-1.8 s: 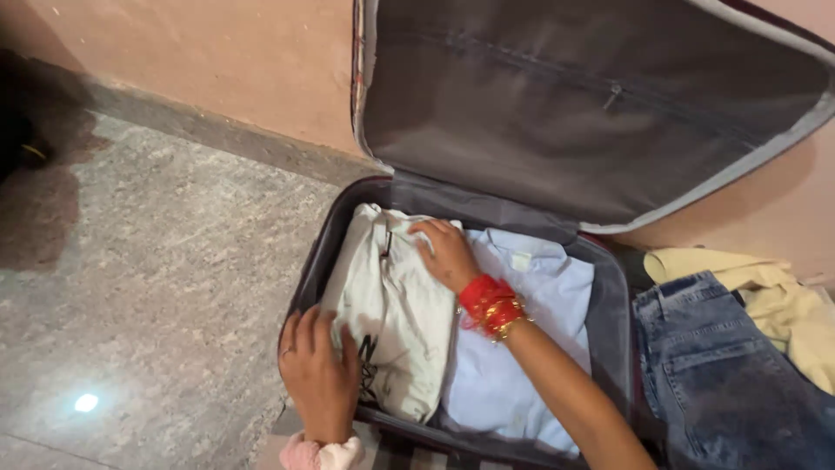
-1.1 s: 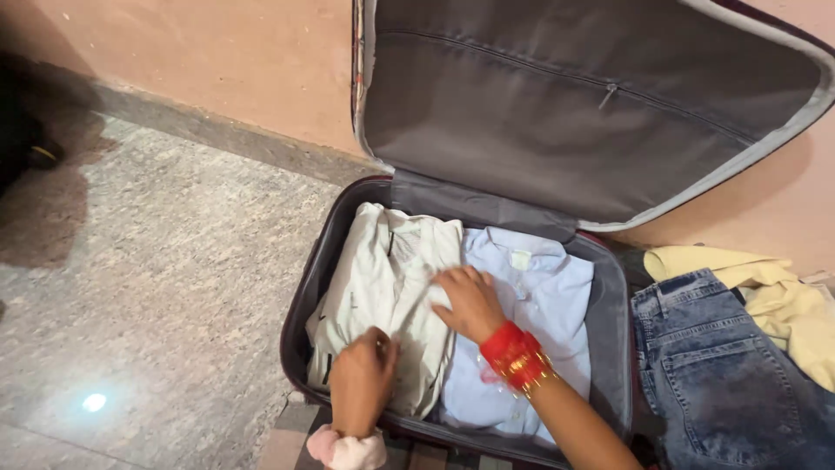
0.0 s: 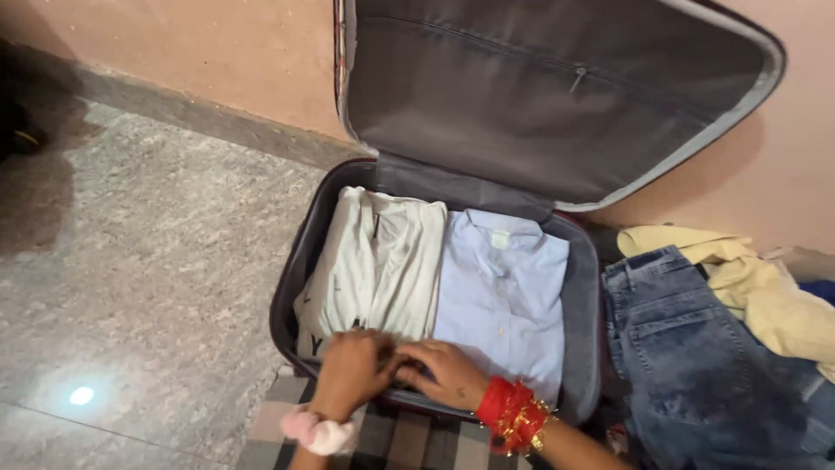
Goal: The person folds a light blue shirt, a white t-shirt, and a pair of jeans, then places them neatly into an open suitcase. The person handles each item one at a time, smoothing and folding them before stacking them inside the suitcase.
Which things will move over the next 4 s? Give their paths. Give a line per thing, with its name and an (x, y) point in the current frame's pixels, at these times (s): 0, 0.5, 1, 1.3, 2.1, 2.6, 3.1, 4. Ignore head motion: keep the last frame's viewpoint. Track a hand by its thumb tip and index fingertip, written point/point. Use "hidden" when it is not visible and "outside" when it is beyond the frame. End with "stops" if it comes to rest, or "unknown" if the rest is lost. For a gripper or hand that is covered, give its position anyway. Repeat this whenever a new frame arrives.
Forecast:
white printed t-shirt: (374, 277) (374, 295) (384, 290) (385, 292) (385, 301) (389, 302) (388, 301) (380, 287)
blue acid-wash cargo jeans: (702, 368) (702, 368) (702, 368) (702, 368) (702, 368) (702, 368) (702, 368) (747, 384)
left hand: (406, 359)/(385, 351) (368, 381)/(315, 385) (366, 246)/(345, 244) (363, 231)/(349, 224) (402, 265)/(398, 259) (391, 251)/(392, 247) (391, 253)/(381, 256) (707, 395)/(687, 351)
right hand: (400, 379)/(399, 355) (400, 403)/(413, 409) (402, 276)/(422, 249) (421, 246)/(425, 228) (430, 263)/(434, 247) (433, 277)/(437, 256) (431, 279)/(436, 257) (738, 419)/(759, 414)

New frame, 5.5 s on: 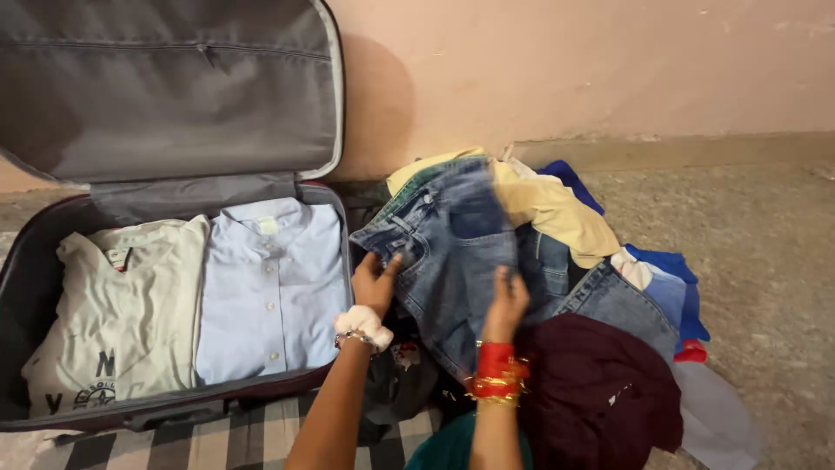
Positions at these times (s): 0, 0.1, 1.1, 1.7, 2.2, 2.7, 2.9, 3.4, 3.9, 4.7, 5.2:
blue acid-wash cargo jeans: (450, 268) (458, 270) (402, 322) (410, 319) (405, 317) (392, 319) stops
left hand: (394, 256)/(380, 258) (386, 252)/(378, 255) (300, 316)/(263, 305) (340, 248)/(332, 246) (347, 259)/(337, 246) (344, 258)/(337, 253) (351, 258)/(344, 265) (352, 262)/(351, 265) (366, 280)/(349, 274) (360, 274)/(359, 268) (356, 268)/(359, 269)
right hand: (502, 266)/(492, 273) (524, 268)/(513, 272) (454, 253)/(433, 228) (382, 229)/(366, 210) (390, 251)/(372, 237) (381, 266)/(372, 260) (363, 272)/(356, 265) (361, 267)/(361, 254) (362, 273)/(360, 257) (368, 265)/(371, 264) (370, 257)/(377, 249)

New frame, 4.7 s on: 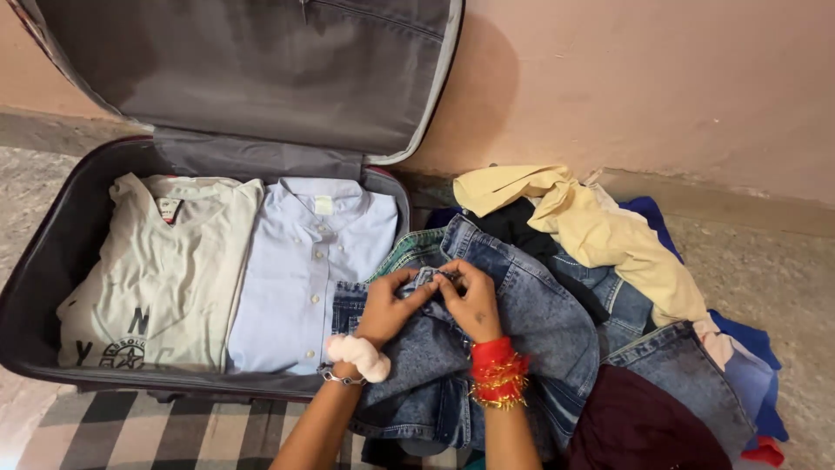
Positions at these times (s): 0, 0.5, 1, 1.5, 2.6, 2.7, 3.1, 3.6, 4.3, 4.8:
blue acid-wash cargo jeans: (457, 346) (454, 346) (480, 346) (479, 350) (480, 351) (479, 350) (475, 342) stops
left hand: (433, 288)/(430, 279) (427, 278)/(428, 279) (471, 265)/(475, 271) (463, 317)/(472, 303) (492, 339)/(491, 329) (491, 336)/(489, 328) (475, 305)/(474, 300) (485, 307)/(484, 299) (481, 322)/(479, 316) (468, 306)/(465, 305)
right hand: (438, 277)/(441, 275) (450, 273)/(459, 266) (470, 308)/(488, 292) (491, 307)/(485, 286) (523, 331)/(521, 307) (508, 343)/(509, 325) (474, 345)/(498, 330) (497, 334)/(502, 325) (485, 342)/(498, 325) (487, 346)/(496, 332)

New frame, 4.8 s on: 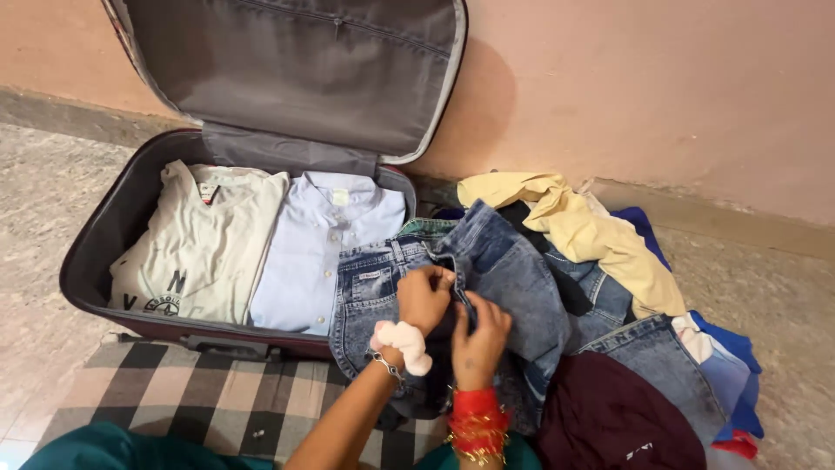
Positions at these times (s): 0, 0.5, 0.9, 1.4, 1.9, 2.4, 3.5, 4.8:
blue acid-wash cargo jeans: (450, 307) (444, 303) (445, 311) (445, 309) (439, 323) (305, 227) (338, 280) (334, 268)
left hand: (448, 275)/(446, 275) (462, 291)/(463, 289) (445, 282)/(447, 279) (423, 242)/(418, 241) (362, 285)/(344, 280) (106, 206)/(90, 185) (436, 378)/(438, 375) (527, 352)/(535, 314)
right hand: (461, 306)/(469, 295) (462, 313)/(471, 297) (466, 310)/(468, 306) (470, 310)/(474, 308) (521, 272)/(552, 267) (427, 58)/(452, 39) (510, 336)/(557, 325) (687, 253)/(682, 238)

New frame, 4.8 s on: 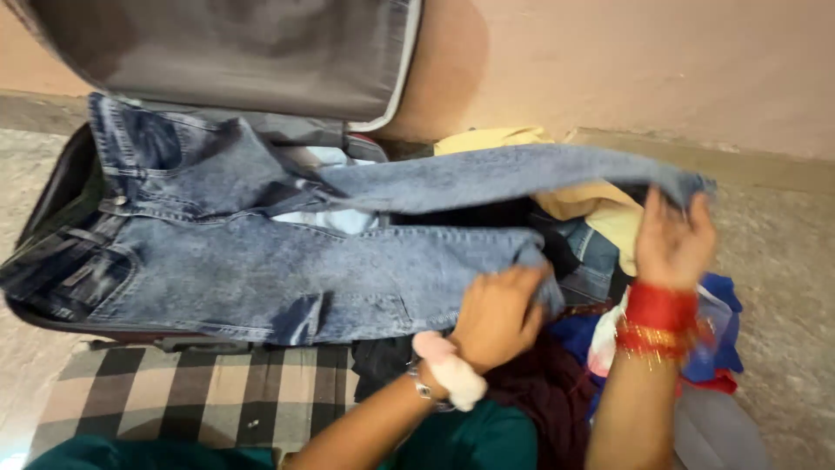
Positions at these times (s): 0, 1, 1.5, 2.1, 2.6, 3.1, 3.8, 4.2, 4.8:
blue acid-wash cargo jeans: (320, 248) (326, 224) (321, 229) (310, 238) (270, 230) (285, 244) (294, 246) (295, 249) (290, 244)
left hand: (535, 320)/(540, 279) (383, 140)/(374, 114) (356, 207)/(368, 183) (362, 259)/(383, 222) (197, 183)/(231, 176) (236, 200)/(239, 195) (297, 201)/(294, 197) (263, 197)/(253, 184) (391, 311)/(380, 261)
right hand: (694, 201)/(688, 185) (588, 158)/(620, 178) (596, 163)/(584, 171) (616, 203)/(651, 185) (292, 131)/(265, 109) (423, 245)/(429, 229) (437, 153)/(441, 153) (430, 182)/(434, 178) (538, 325)/(550, 331)

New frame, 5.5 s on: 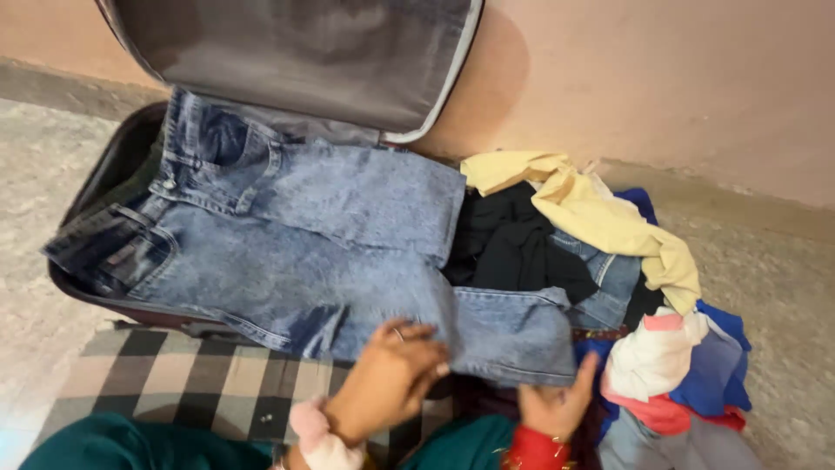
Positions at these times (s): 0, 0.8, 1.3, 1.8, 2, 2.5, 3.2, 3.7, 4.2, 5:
blue acid-wash cargo jeans: (313, 248) (271, 228) (287, 228) (284, 232) (290, 231) (287, 222) (279, 220) (276, 216) (285, 213) (312, 173)
left hand: (442, 369)/(447, 360) (169, 306)/(134, 289) (218, 264)/(200, 257) (228, 265)/(216, 268) (213, 259)/(205, 264) (182, 259)/(184, 243) (68, 256)/(104, 258) (62, 254)/(88, 255) (63, 190)/(73, 186) (173, 104)/(166, 77)
right hand: (591, 361)/(566, 334) (272, 345)/(268, 305) (421, 347)/(409, 325) (407, 356)/(396, 327) (398, 363)/(386, 333) (398, 360)/(394, 317) (418, 340)/(399, 307) (413, 333)/(390, 305) (453, 317)/(451, 302) (442, 175)/(446, 165)

